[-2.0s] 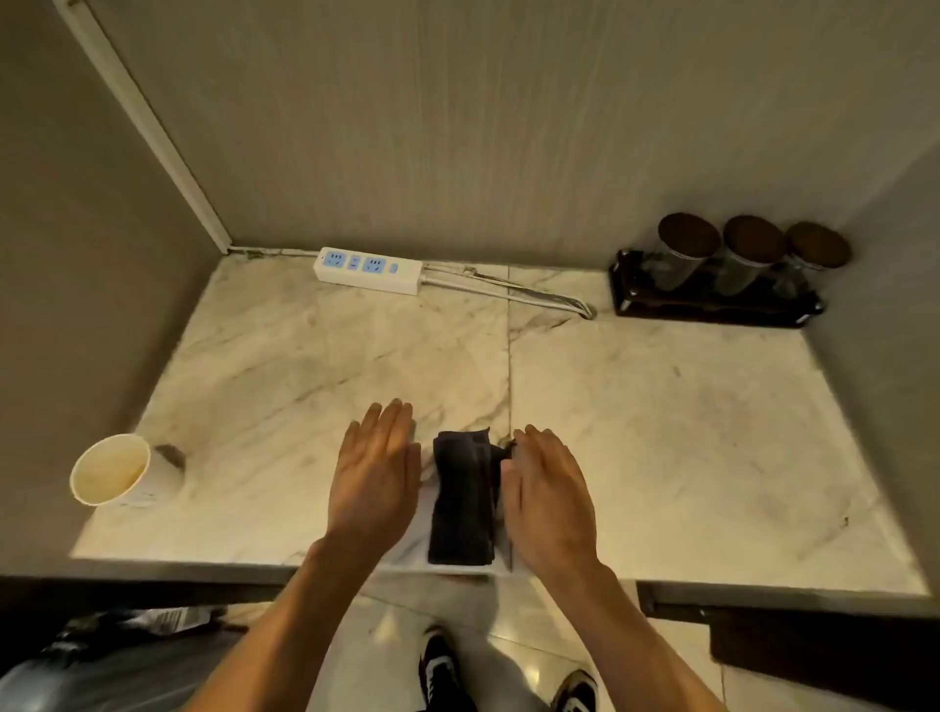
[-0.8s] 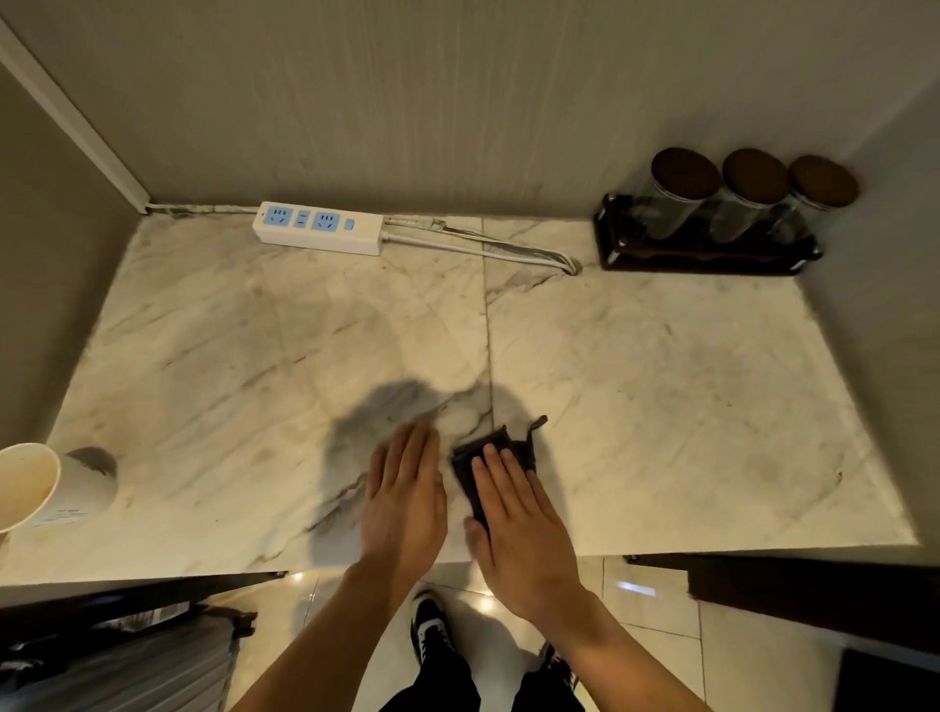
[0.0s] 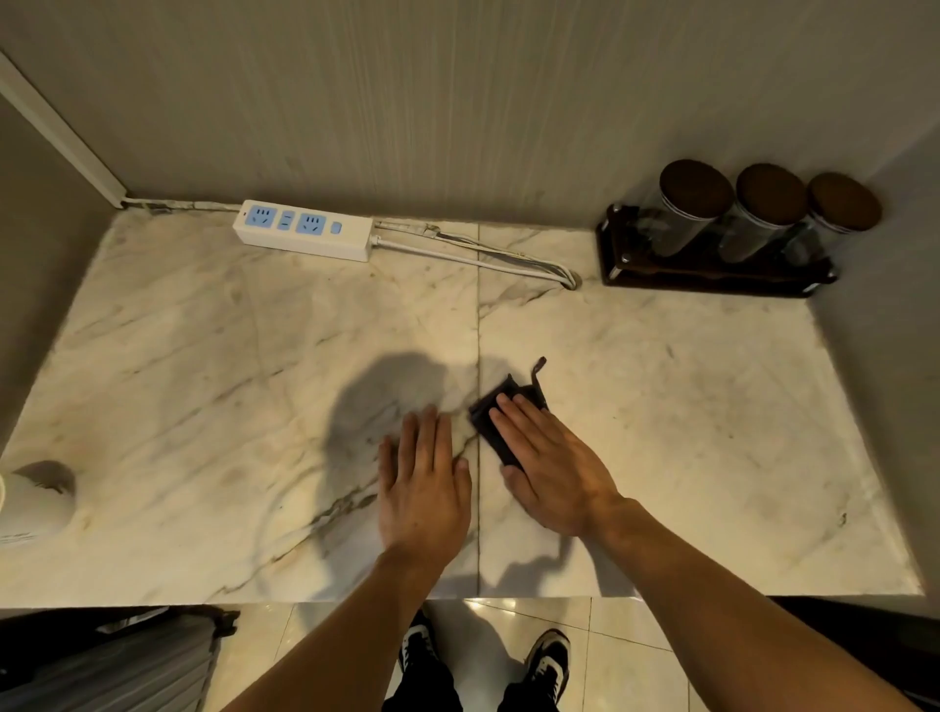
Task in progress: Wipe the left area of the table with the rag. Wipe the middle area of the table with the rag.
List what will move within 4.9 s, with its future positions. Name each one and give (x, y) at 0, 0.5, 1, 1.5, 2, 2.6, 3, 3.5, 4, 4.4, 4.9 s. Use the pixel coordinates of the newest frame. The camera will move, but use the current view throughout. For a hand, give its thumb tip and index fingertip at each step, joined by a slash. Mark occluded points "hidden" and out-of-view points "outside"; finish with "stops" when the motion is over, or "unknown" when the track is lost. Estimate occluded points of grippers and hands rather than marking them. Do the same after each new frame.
dark folded rag: (511, 420) (520, 346) (557, 313) (587, 343) (600, 400) (600, 467) (602, 488) (602, 470) (610, 386) (614, 336) (641, 318)
left hand: (457, 455)/(436, 411) (462, 455)/(440, 411) (460, 459)/(441, 414) (461, 456)/(440, 412) (463, 456)/(440, 409) (466, 456)/(443, 412) (526, 454)/(511, 410) (539, 444)/(520, 405) stops
right hand: (505, 461)/(500, 406) (503, 375)/(509, 327) (528, 326)/(550, 289) (554, 353)/(590, 325) (562, 410)/(604, 382) (555, 483)/(597, 448) (570, 521)/(590, 467) (596, 513)/(586, 454) (605, 427)/(594, 375) (601, 370)/(600, 324) (612, 334)/(628, 297)

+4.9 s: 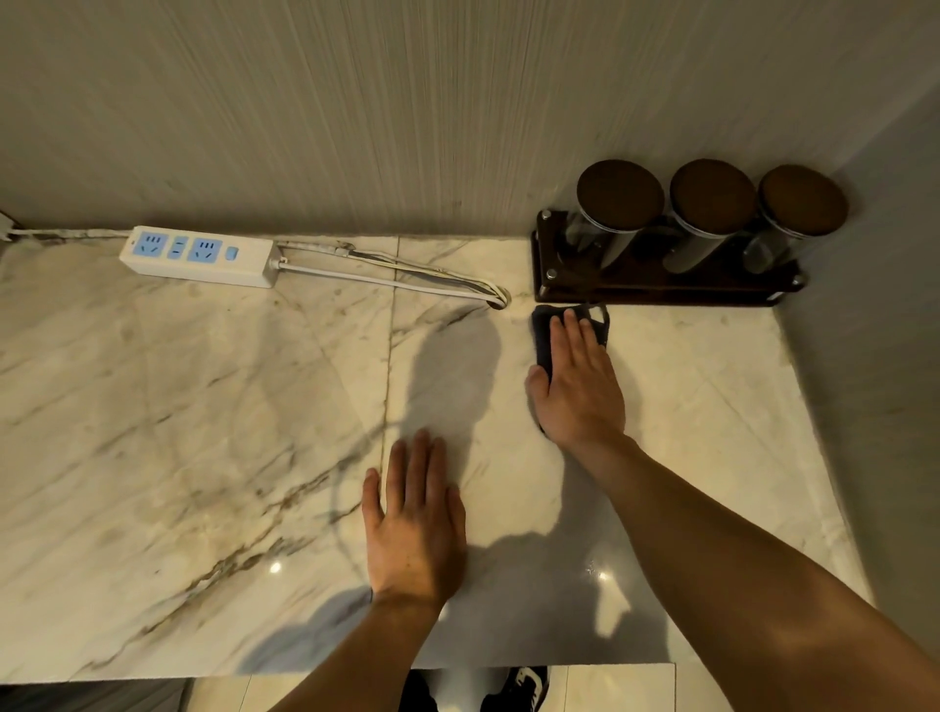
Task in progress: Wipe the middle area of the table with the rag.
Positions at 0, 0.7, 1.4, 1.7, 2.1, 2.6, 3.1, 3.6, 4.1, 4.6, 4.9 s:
dark folded rag: (567, 344) (609, 381) (623, 485) (625, 519) (625, 541) (623, 536) (623, 463) (619, 398) (641, 346) (675, 345) (686, 369)
left hand: (447, 488)/(433, 445) (445, 488)/(432, 446) (449, 488)/(431, 441) (450, 486)/(433, 440) (518, 497)/(507, 458) (546, 492)/(523, 446) stops
right hand: (539, 361)/(560, 316) (571, 391)/(613, 359) (576, 501)/(626, 466) (576, 533)/(627, 493) (585, 575)/(611, 512) (620, 586)/(609, 515) (622, 514)/(609, 450) (614, 437)/(606, 380) (617, 363)/(629, 316) (643, 353)/(677, 320) (652, 374)/(693, 344)

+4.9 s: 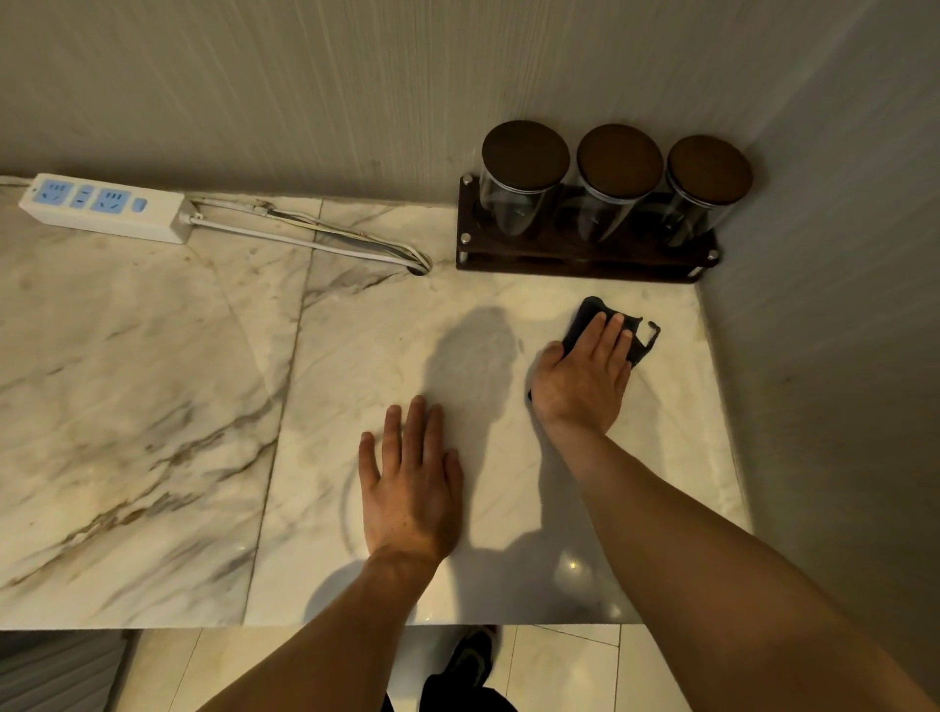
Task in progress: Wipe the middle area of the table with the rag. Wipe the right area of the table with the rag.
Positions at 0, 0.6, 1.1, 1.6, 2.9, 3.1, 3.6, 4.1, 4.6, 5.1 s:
dark folded rag: (598, 339) (612, 430) (611, 497) (606, 495) (627, 325) (645, 314) (671, 327) (683, 372) (699, 453) (716, 553)
left hand: (445, 449)/(428, 405) (450, 452)/(432, 406) (448, 456)/(436, 415) (517, 450)/(500, 405) (524, 448)/(501, 402) (522, 448)/(501, 405) (519, 450)/(499, 407) (524, 450)/(500, 401) (524, 451)/(502, 403) (521, 454)/(505, 409)
right hand: (564, 343)/(607, 315) (570, 437)/(617, 407) (568, 515)/(610, 467) (589, 545)/(593, 478) (609, 347)/(620, 299) (617, 326)/(640, 285) (635, 330)/(682, 304) (652, 381)/(699, 352) (670, 460)/(716, 431) (685, 562)/(738, 530)

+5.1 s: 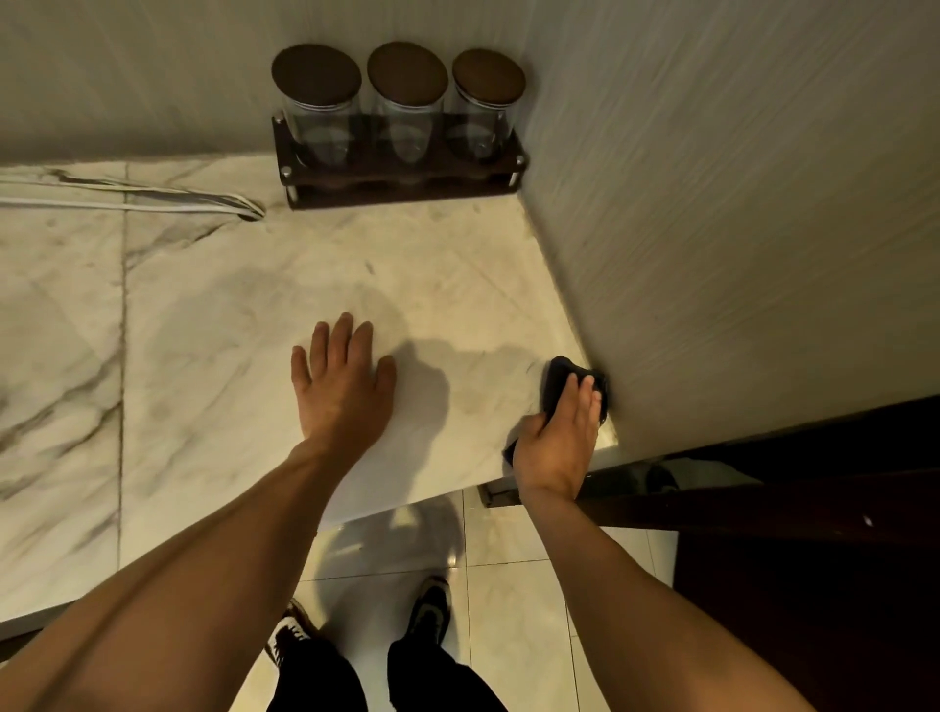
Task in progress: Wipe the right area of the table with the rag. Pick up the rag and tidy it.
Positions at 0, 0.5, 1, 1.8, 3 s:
dark folded rag: (566, 399) (565, 499) (524, 611) (233, 597) (26, 504)
left hand: (383, 358)/(363, 325) (435, 466)/(423, 417) (446, 502)/(452, 494) (133, 576)/(158, 561) outside
right hand: (544, 414)/(578, 376) (571, 477)/(592, 453) (532, 575)/(480, 562) (295, 526)/(246, 563) (43, 420)/(56, 402)

